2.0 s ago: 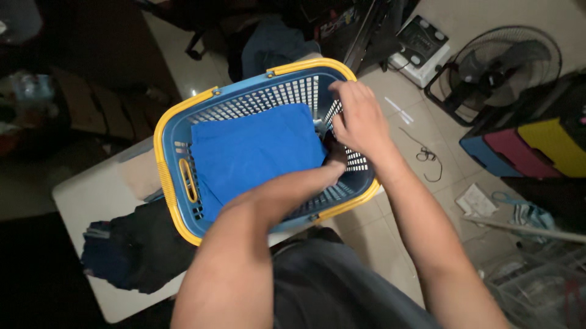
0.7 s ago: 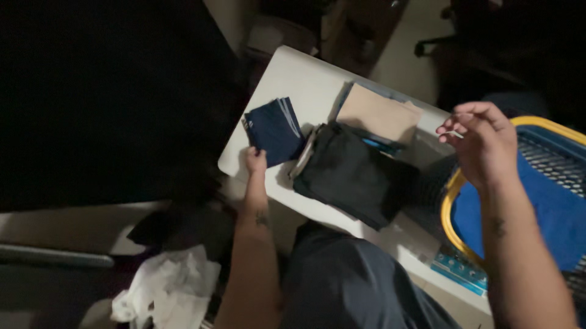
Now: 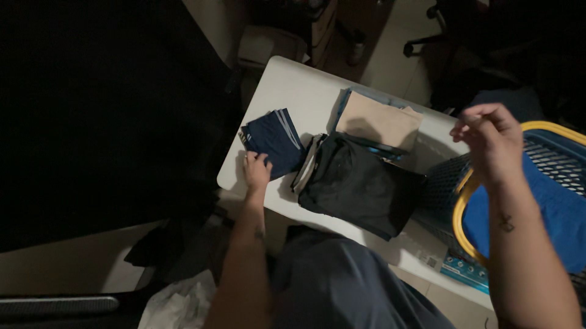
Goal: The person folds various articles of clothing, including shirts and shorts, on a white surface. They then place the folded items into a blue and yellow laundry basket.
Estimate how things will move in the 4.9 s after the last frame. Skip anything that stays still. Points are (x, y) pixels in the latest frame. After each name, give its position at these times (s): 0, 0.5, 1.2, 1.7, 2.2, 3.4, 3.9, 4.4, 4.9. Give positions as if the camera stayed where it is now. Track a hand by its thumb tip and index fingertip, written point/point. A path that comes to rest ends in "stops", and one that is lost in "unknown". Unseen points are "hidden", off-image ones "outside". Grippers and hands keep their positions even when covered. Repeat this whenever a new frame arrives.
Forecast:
navy underwear with grey-striped waistband: (274, 143) (283, 142) (476, 174) outside outside (522, 256) (500, 256) (493, 256) (496, 252)
left hand: (270, 163)/(266, 153) (274, 123)/(267, 117) (521, 164)/(516, 115) outside outside (543, 250)/(542, 216) (526, 236)/(532, 212) (510, 250)/(515, 238) (486, 249)/(501, 234)
right hand: (471, 116)/(471, 112) (460, 123)/(465, 114) (498, 166)/(484, 144) outside outside outside outside outside outside

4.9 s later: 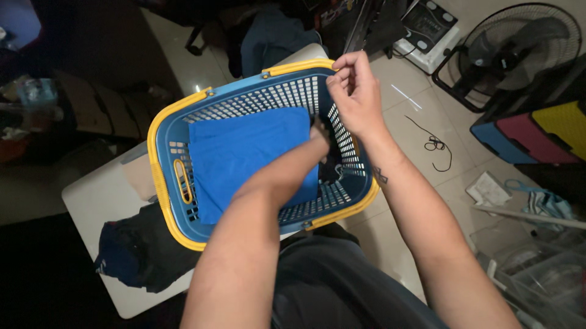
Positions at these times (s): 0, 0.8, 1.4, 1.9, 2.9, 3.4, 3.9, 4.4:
navy underwear with grey-striped waistband: (329, 160) (314, 173) hidden hidden hidden hidden hidden hidden
plain navy underwear: (114, 250) (114, 250) (114, 250) (126, 252) (110, 260) (117, 234) (255, 105) (324, 143)
left hand: (323, 165)/(326, 141) (211, 134)/(216, 119) (98, 256)/(98, 253) (129, 270)/(122, 277) (95, 269)/(90, 273) (72, 252)/(61, 241) (197, 82)/(224, 68) (325, 127)/(307, 108)
right hand: (329, 78)/(337, 68) (289, 95)/(292, 90) (113, 172)/(111, 173) (142, 178)/(138, 176) (145, 184)/(140, 184) (123, 250)/(77, 214) (253, 143)/(246, 108) (342, 73)/(348, 61)

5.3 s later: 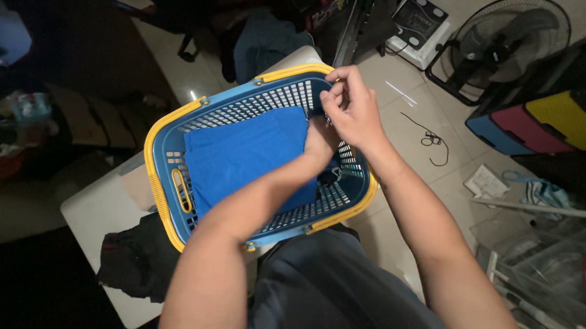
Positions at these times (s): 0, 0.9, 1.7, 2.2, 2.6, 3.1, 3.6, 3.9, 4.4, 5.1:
dark underwear with red waistband: (117, 261) (117, 261) (117, 261) (123, 270) (133, 262) (130, 267) (85, 270) (173, 228) (287, 134) (326, 164)
left hand: (332, 132)/(331, 120) (307, 155)/(316, 140) (120, 198)/(116, 190) (132, 287)/(118, 291) (135, 277)/(117, 284) (115, 273)/(97, 268) (47, 279)/(26, 266) (108, 242)/(92, 215) (249, 118)/(271, 104) (332, 166)/(334, 152)
right hand: (323, 93)/(331, 80) (327, 94)/(332, 86) (184, 177)/(182, 174) (119, 196)/(122, 194) (157, 226)/(159, 209) (153, 229)/(159, 213) (100, 279)/(59, 250) (151, 248)/(133, 215) (266, 146)/(263, 113) (307, 123)/(315, 101)

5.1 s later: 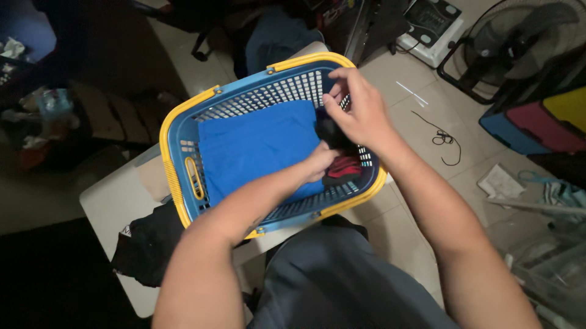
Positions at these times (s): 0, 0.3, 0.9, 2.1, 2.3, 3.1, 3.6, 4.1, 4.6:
black Calvin Klein underwear with white waistband: (131, 253) (131, 253) (131, 253) (131, 253) (131, 253) (131, 253) (142, 263) (152, 261) (115, 278)
left hand: (345, 149)/(346, 137) (344, 160)/(327, 140) (337, 163)/(348, 136) (333, 174)/(334, 128) (337, 170)/(338, 132) (105, 230)/(103, 227) (136, 284)/(128, 286) (147, 268)/(140, 277) (104, 266)/(106, 275)
right hand: (325, 97)/(333, 76) (328, 98)/(336, 76) (335, 92)/(343, 73) (337, 92)/(345, 72) (339, 89)/(346, 69) (139, 226)/(128, 213) (174, 209)/(167, 195) (177, 212)/(177, 195) (171, 219)/(161, 201)

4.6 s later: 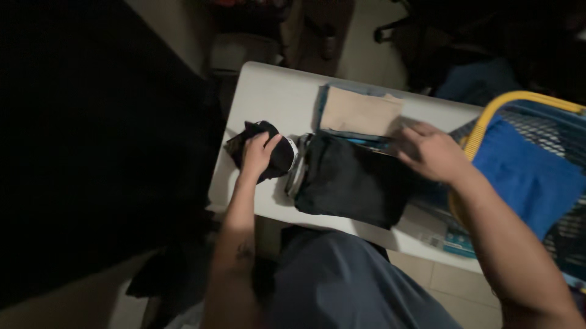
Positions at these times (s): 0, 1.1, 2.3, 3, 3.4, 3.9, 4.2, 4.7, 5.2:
black Calvin Klein underwear with white waistband: (271, 151) outside (535, 230) (529, 222) (536, 233) (534, 235) outside stops
left hand: (279, 135)/(268, 142) outside (532, 224)/(547, 219) (519, 249)/(522, 246) (525, 250)/(547, 221) (507, 246)/(539, 213) outside (378, 112)/(380, 105) (249, 167)/(228, 165)
right hand: (398, 154)/(403, 133) outside outside outside outside outside outside (562, 132)/(553, 131) (417, 113)/(414, 112)

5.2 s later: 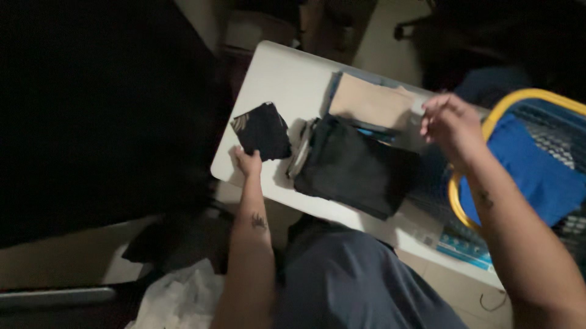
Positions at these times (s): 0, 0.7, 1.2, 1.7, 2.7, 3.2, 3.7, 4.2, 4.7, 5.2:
black underwear with striped patch: (262, 132) (267, 135) (341, 104) (520, 175) (523, 215) (569, 248) (546, 230) (532, 235) (539, 229) (581, 242)
left hand: (256, 147)/(236, 142) (262, 134)/(257, 125) (342, 110)/(351, 94) (577, 158)/outside (539, 211)/(527, 185) outside (522, 254)/(554, 208) (557, 248)/(554, 214) (524, 250)/(554, 210) outside
right hand: (432, 108)/(428, 106) (416, 135)/(410, 131) (399, 145)/(417, 98) (499, 182)/(504, 147) outside outside outside outside outside outside

